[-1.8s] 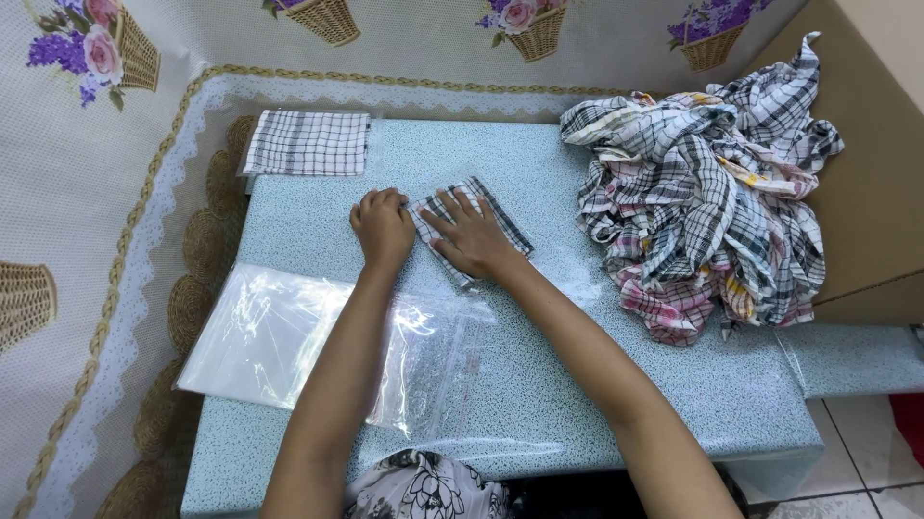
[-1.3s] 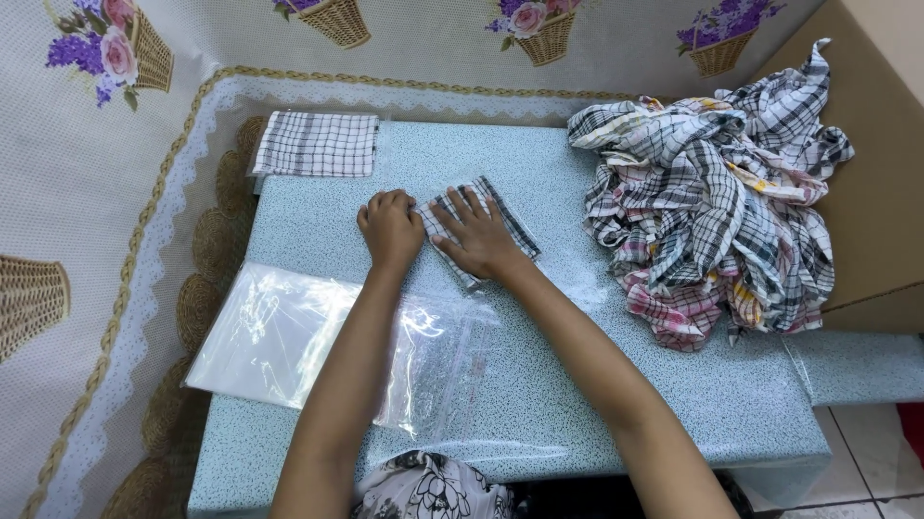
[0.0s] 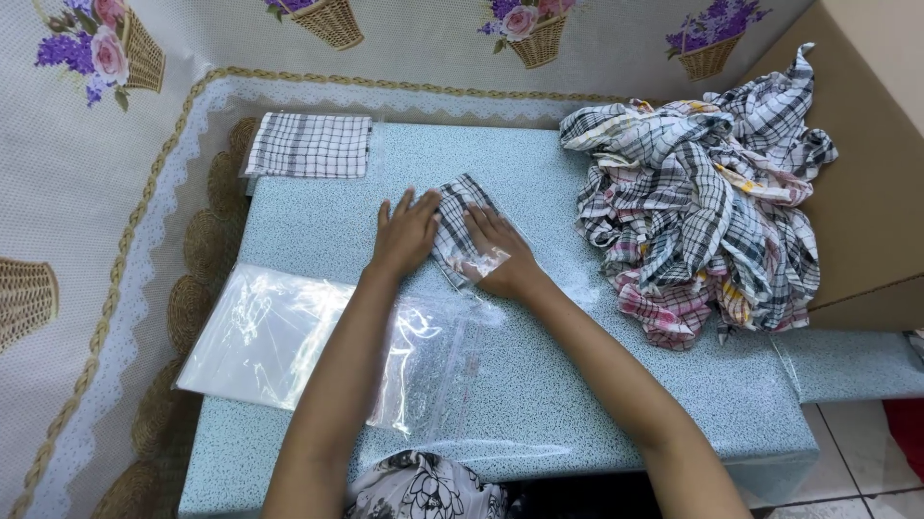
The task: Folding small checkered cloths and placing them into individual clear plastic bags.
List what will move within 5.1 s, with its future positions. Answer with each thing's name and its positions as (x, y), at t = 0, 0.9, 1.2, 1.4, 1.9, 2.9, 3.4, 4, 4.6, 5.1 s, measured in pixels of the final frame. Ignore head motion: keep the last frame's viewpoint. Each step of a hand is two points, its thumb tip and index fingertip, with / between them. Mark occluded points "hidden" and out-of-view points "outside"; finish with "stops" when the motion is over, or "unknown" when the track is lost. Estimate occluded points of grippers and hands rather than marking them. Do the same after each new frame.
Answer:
folded checkered cloth in a clear plastic bag: (465, 231) (465, 244) (465, 246) (459, 236) (454, 234) (453, 227) (474, 215) (494, 191) (487, 221) (490, 222)
left hand: (437, 214)/(440, 197) (435, 206)/(441, 180) (457, 230)/(454, 207) (449, 226)/(432, 202) (476, 249)/(459, 209) (482, 247)/(466, 207) (453, 231)/(464, 225) (473, 219)/(460, 175) (482, 246)/(477, 223) (472, 236)/(466, 211)
right hand: (460, 265)/(467, 215) (472, 280)/(469, 240) (478, 279)/(476, 237) (516, 256)/(512, 229) (504, 243)/(509, 213) (495, 265)/(489, 245) (501, 251)/(505, 229) (538, 224)/(536, 219) (522, 235)/(523, 211) (480, 267)/(495, 231)

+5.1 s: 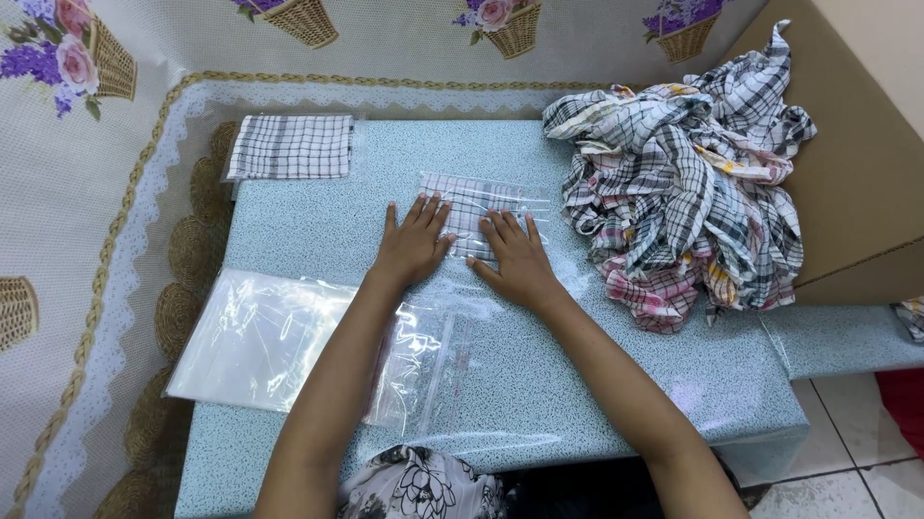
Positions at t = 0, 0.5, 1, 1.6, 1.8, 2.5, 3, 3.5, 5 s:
folded checkered cloth in a clear plastic bag: (474, 216) (469, 216) (465, 209) (434, 197) (406, 136) (379, 140) (307, 67) (303, 143) (311, 143)
left hand: (456, 231)/(450, 206) (459, 236)/(446, 206) (443, 230)/(459, 211) (427, 194)/(438, 190) (371, 160)/(377, 145) (349, 171)/(350, 157) (277, 108)/(275, 90) (315, 173)/(321, 158) (280, 178)/(253, 164)
right hand: (464, 262)/(479, 225) (493, 261)/(477, 222) (487, 237)/(478, 218) (472, 241)/(490, 194) (460, 256)/(478, 203) (386, 379)/(364, 337) (386, 381)/(367, 336) (387, 326)/(371, 284) (346, 220)/(367, 164)

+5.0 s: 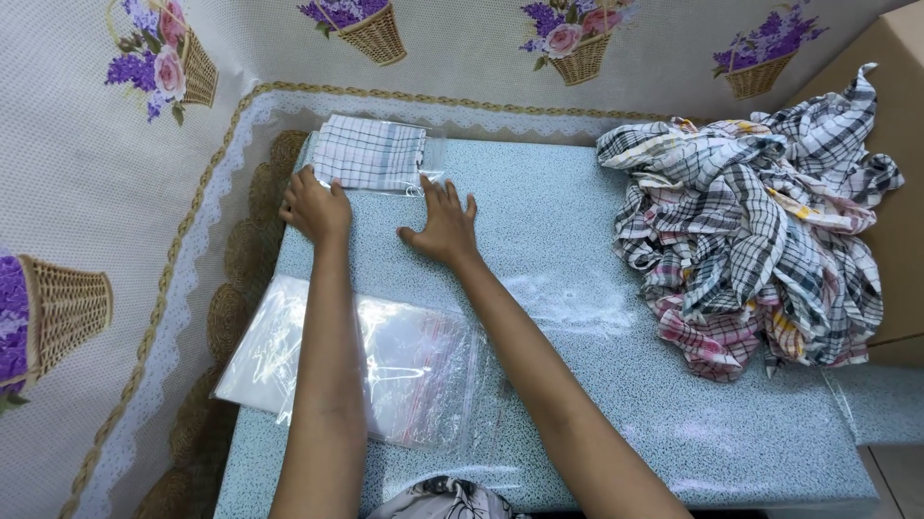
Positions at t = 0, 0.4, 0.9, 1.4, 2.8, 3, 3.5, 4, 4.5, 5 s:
left hand: (333, 185)/(309, 170) (333, 184)/(310, 172) (345, 195)/(347, 168) (323, 193)/(300, 157) (317, 150)/(303, 149) (420, 156)/(417, 153) (533, 211)/(533, 206) (691, 221)/(695, 218) (710, 241)/(717, 232) (566, 168)/(565, 161)
right hand: (396, 232)/(420, 178) (403, 230)/(421, 177) (418, 218)/(440, 178) (418, 216)/(434, 179) (426, 332)/(429, 260) (428, 331)/(430, 258) (426, 330)/(430, 258) (563, 215)/(574, 198) (571, 215)/(586, 201) (702, 179)/(720, 162)

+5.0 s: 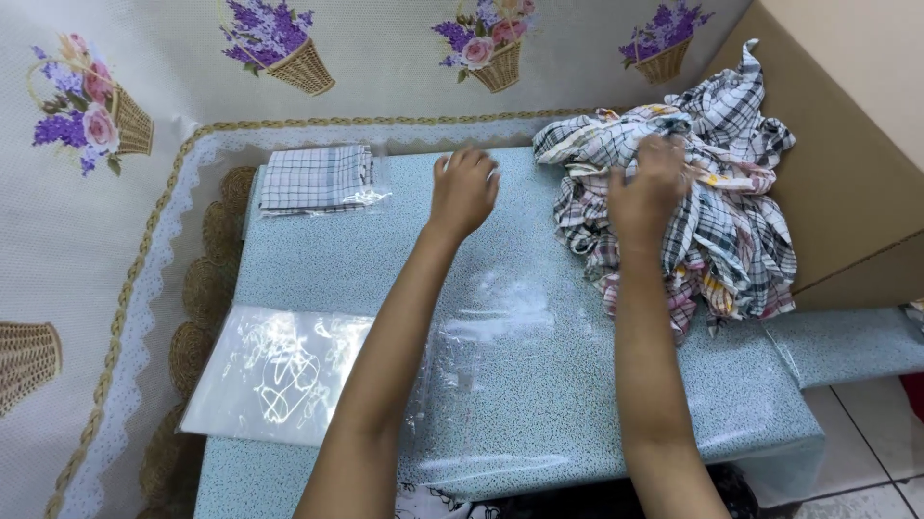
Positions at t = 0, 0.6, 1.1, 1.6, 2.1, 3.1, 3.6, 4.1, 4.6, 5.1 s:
white checkered cloth with dark borders and yellow lines: hidden (570, 192) (471, 237) (478, 228) (450, 222) (447, 212) (482, 177) (502, 201) (482, 208) (474, 204)
left hand: (496, 175)/(496, 168) (542, 198)/(535, 145) (432, 226)/(442, 211) (482, 234)/(484, 219) (422, 209)/(427, 191) (362, 179)/(365, 172) (371, 142)/(379, 150) (448, 190)/(435, 149) (450, 247)/(449, 239) (461, 246)/(450, 230)
right hand: (621, 169)/(633, 151) (592, 141)/(577, 147) (574, 191)/(575, 176) (492, 250)/(500, 243) (505, 241)/(503, 244) (536, 185)/(538, 192) (622, 139)/(618, 138) (536, 167)/(541, 157) (477, 243)/(479, 244) (479, 236)/(479, 234)

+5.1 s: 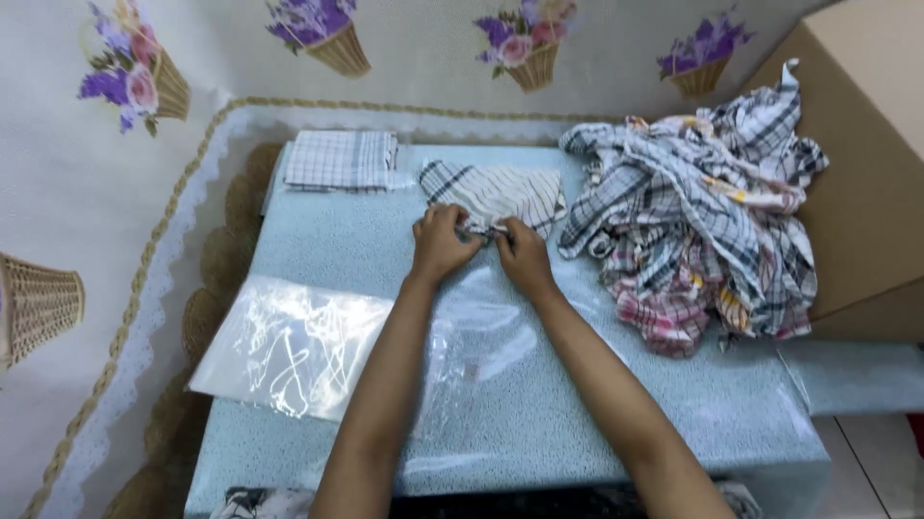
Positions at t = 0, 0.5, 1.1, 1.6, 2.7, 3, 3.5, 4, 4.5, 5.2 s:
white checkered cloth with dark borders and yellow lines: (494, 198) (493, 193) (545, 223) (482, 133) (467, 249) (463, 265) stops
left hand: (476, 238)/(467, 221) (458, 212)/(461, 207) (457, 245)/(473, 245) (373, 160)/(399, 115) (384, 218)/(386, 211) (370, 219)/(375, 215) (386, 222)/(390, 219) (383, 215)/(388, 213) (384, 209)/(384, 211) (392, 216)/(391, 212)
right hand: (496, 229)/(496, 227) (519, 217)/(510, 219) (685, 166)/(681, 164) (644, 156)/(633, 155) (544, 236)/(544, 225) (543, 243)/(551, 245) (516, 239)/(526, 246) (513, 254)/(514, 246) (534, 234)/(527, 228) (533, 239)/(528, 238)

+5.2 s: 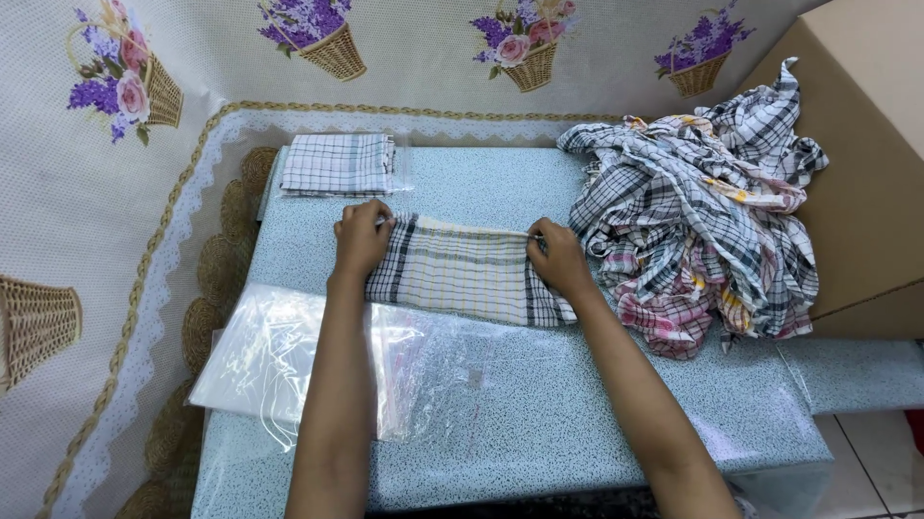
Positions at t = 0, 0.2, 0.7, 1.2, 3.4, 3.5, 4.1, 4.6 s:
white checkered cloth with dark borders and yellow lines: (462, 271) (459, 269) (460, 271) (456, 265) (444, 262) stops
left hand: (392, 222)/(391, 218) (384, 216)/(376, 202) (382, 229)/(386, 220) (371, 208)/(369, 210) (358, 216)/(353, 211) (358, 214)/(354, 211) (315, 169)/(305, 164) (290, 169)/(282, 163)

